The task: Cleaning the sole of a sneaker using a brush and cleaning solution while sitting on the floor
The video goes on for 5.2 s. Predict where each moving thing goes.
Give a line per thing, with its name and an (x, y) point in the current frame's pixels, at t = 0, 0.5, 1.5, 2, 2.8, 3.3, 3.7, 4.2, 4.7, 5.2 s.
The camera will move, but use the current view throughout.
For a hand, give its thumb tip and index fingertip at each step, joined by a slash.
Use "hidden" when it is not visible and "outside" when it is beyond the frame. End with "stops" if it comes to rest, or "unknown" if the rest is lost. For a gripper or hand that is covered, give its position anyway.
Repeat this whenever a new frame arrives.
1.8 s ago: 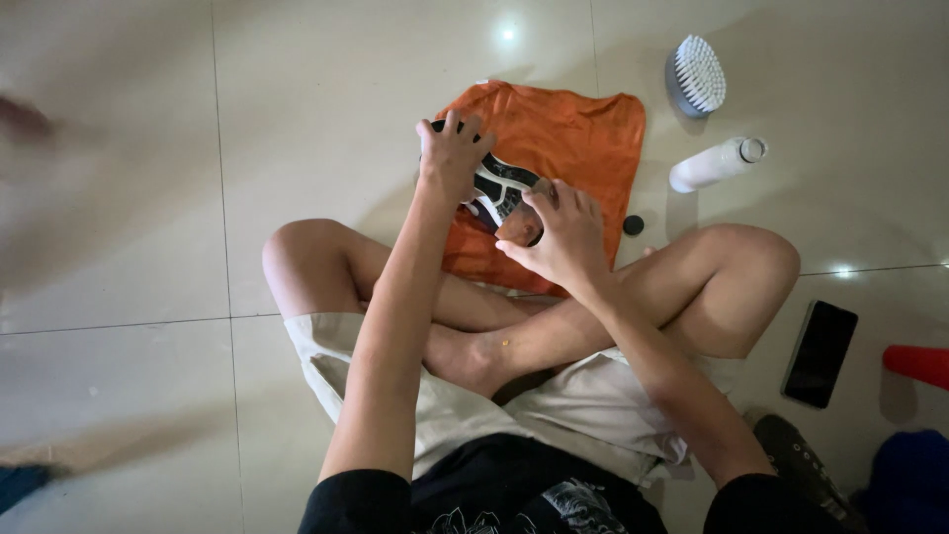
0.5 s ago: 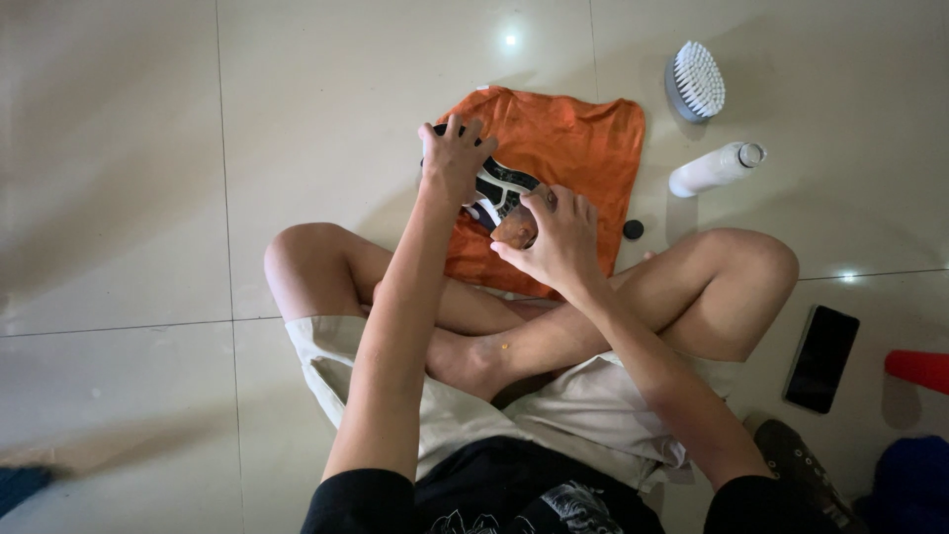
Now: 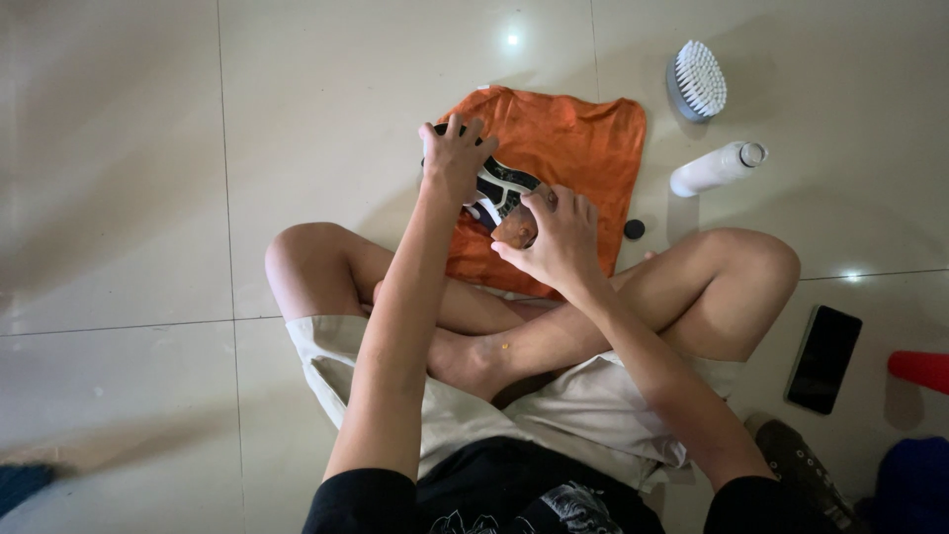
brown wooden shoe brush: (522, 221) (522, 220) (522, 221) (532, 215) (511, 224) (507, 223) (495, 224) (491, 214) stops
black and white sneaker: (485, 184) (485, 183) (485, 183) (483, 186) (458, 191) stops
left hand: (462, 198)/(481, 156) (463, 197)/(482, 154) (464, 197)/(485, 152) (460, 202)/(484, 153) (426, 212)/(460, 158) (426, 213)/(455, 162) stops
right hand: (500, 247)/(526, 197) (499, 246)/(526, 197) (499, 249)/(524, 200) (514, 246)/(531, 193) (498, 259)/(505, 197) (492, 258)/(499, 203) (479, 253)/(491, 200) (474, 245)/(489, 190) (470, 244)/(490, 194) (475, 238)/(495, 183)

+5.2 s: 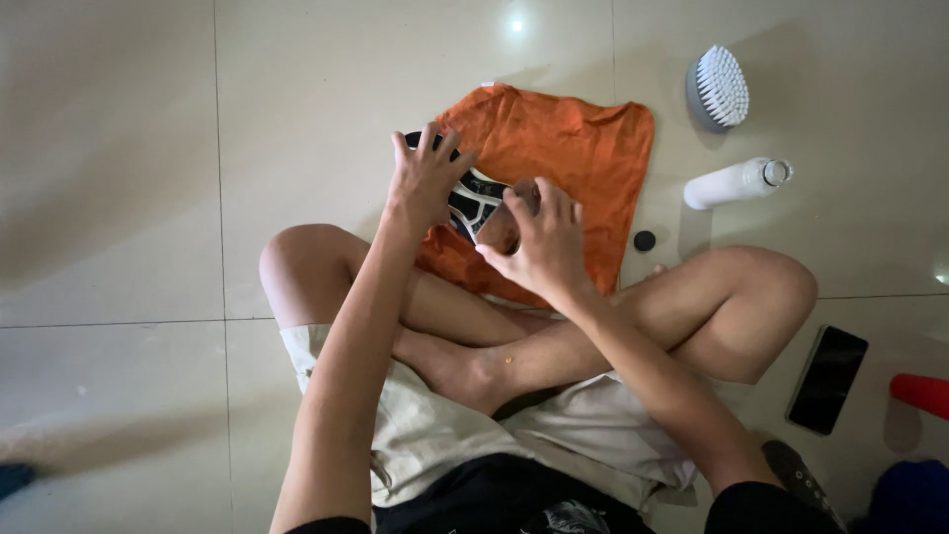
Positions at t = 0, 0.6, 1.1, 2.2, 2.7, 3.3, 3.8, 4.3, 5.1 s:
brown wooden shoe brush: (507, 221) (527, 198) (537, 203) (551, 215) (545, 193) (539, 191) (535, 220) (521, 220) (501, 216)
left hand: (435, 218)/(461, 166) (439, 215)/(462, 166) (448, 213)/(469, 159) (451, 214)/(468, 160) (464, 214)/(474, 154) (463, 212)/(477, 152) (463, 213)/(476, 151) (463, 212)/(476, 153) (445, 212)/(465, 163)
right hand: (484, 248)/(508, 192) (492, 223)/(528, 170) (511, 231)/(541, 181) (529, 233)/(557, 199) (513, 219)/(547, 171) (515, 201)/(532, 178) (535, 183)/(548, 186) (493, 237)/(543, 191) (475, 246)/(510, 186)

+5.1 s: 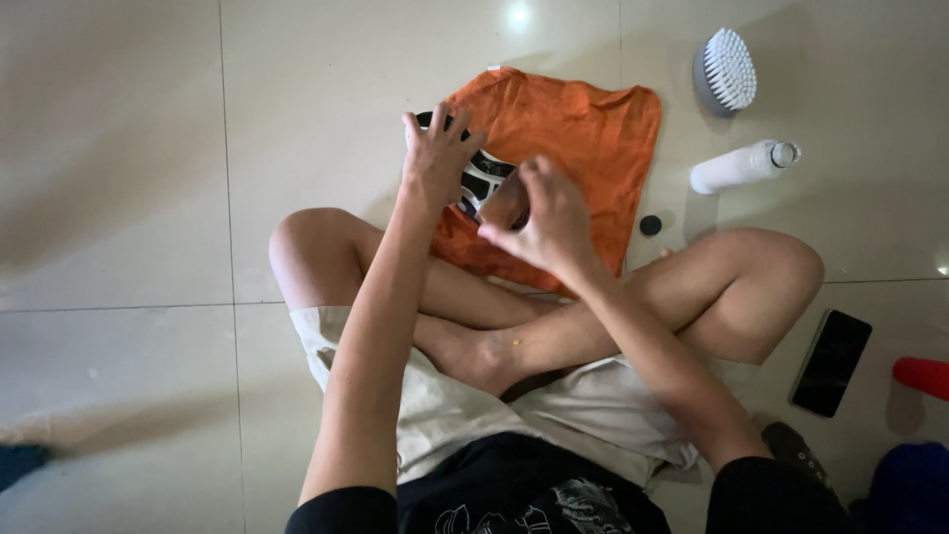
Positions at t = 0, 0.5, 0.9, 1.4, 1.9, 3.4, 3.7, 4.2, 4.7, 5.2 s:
brown wooden shoe brush: (509, 199) (521, 184) (523, 188) (537, 173) (531, 180) (512, 198) (515, 201) (515, 205) (517, 183) (528, 169)
left hand: (452, 197)/(472, 147) (454, 198)/(473, 146) (454, 198)/(475, 147) (464, 196)/(479, 144) (456, 198)/(473, 147) (454, 197)/(472, 149) (469, 197)/(481, 138) (472, 197)/(482, 137) (472, 187)/(482, 138) (457, 188)/(481, 138)
right hand: (483, 228)/(519, 169) (494, 210)/(533, 155) (495, 216)/(534, 159) (514, 196)/(552, 149) (506, 202)/(541, 155) (487, 218)/(520, 165) (487, 225)/(523, 175) (491, 229)/(521, 180) (493, 200)/(523, 148) (503, 193)/(536, 141)

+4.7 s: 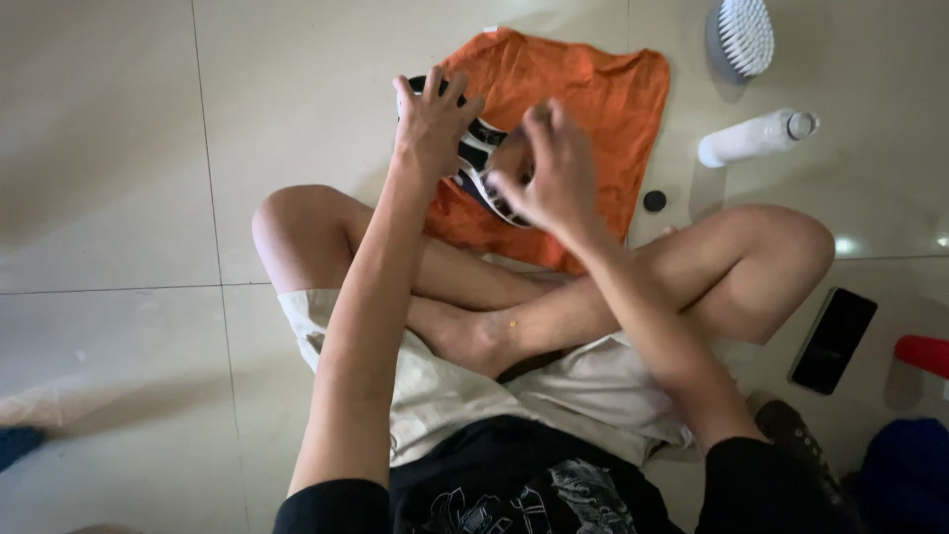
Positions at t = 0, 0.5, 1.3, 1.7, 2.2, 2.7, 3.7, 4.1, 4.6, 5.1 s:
left hand: (467, 157)/(477, 104) (451, 159)/(476, 104) (467, 166)/(477, 100) (424, 170)/(462, 102) (505, 341)/(491, 324) (396, 280)/(367, 259) (252, 406)/(253, 463) (342, 361)/(335, 391) (464, 42)/(450, 36) (473, 42)/(459, 87)
right hand: (488, 172)/(520, 115) (500, 164)/(534, 108) (496, 184)/(528, 128) (482, 195)/(517, 130) (488, 192)/(517, 133) (488, 193)/(518, 133) (494, 195)/(521, 136) (489, 197)/(516, 136) (488, 202)/(512, 136) (492, 193)/(528, 128)

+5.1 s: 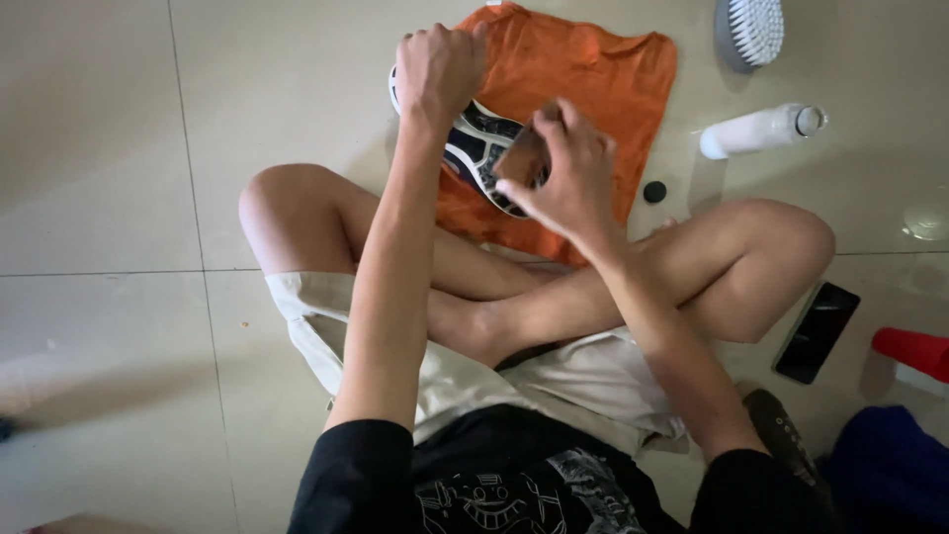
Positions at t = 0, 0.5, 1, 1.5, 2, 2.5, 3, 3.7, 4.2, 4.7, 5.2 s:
brown wooden shoe brush: (526, 151) (516, 169) (516, 180) (521, 173) (530, 166) (532, 163) (549, 154) (532, 183) (521, 187) (534, 185) (534, 186)
right hand: (494, 186)/(533, 119) (488, 203)/(519, 138) (493, 215)/(521, 149) (494, 202)/(526, 140) (503, 191)/(537, 129) (503, 194)/(535, 129) (514, 181)/(553, 121) (509, 224)/(533, 157) (502, 226)/(524, 167) (508, 222)/(541, 158) (505, 225)/(540, 161)

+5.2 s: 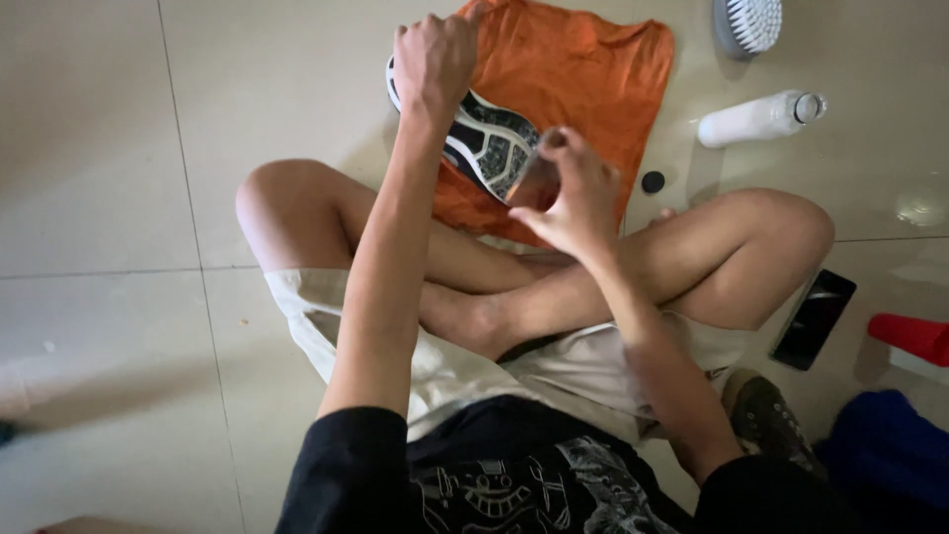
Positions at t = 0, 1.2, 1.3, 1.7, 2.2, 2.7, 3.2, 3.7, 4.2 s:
brown wooden shoe brush: (537, 175) (555, 173) (540, 188) (563, 160) (558, 157) (547, 127) (539, 112) (514, 124) (508, 128)
left hand: (483, 7)/(459, 63) (468, 8)/(459, 60) (470, 7)/(460, 61) (455, 21)/(458, 60) (463, 10)/(457, 59) (481, 3)/(461, 60) stops
right hand: (507, 215)/(542, 149) (526, 202)/(571, 153) (510, 218)/(553, 171) (535, 190)/(580, 137) (529, 190)/(572, 132) (523, 166)/(558, 96) (510, 156)/(547, 85) (494, 158)/(517, 91) (493, 162)/(508, 94)

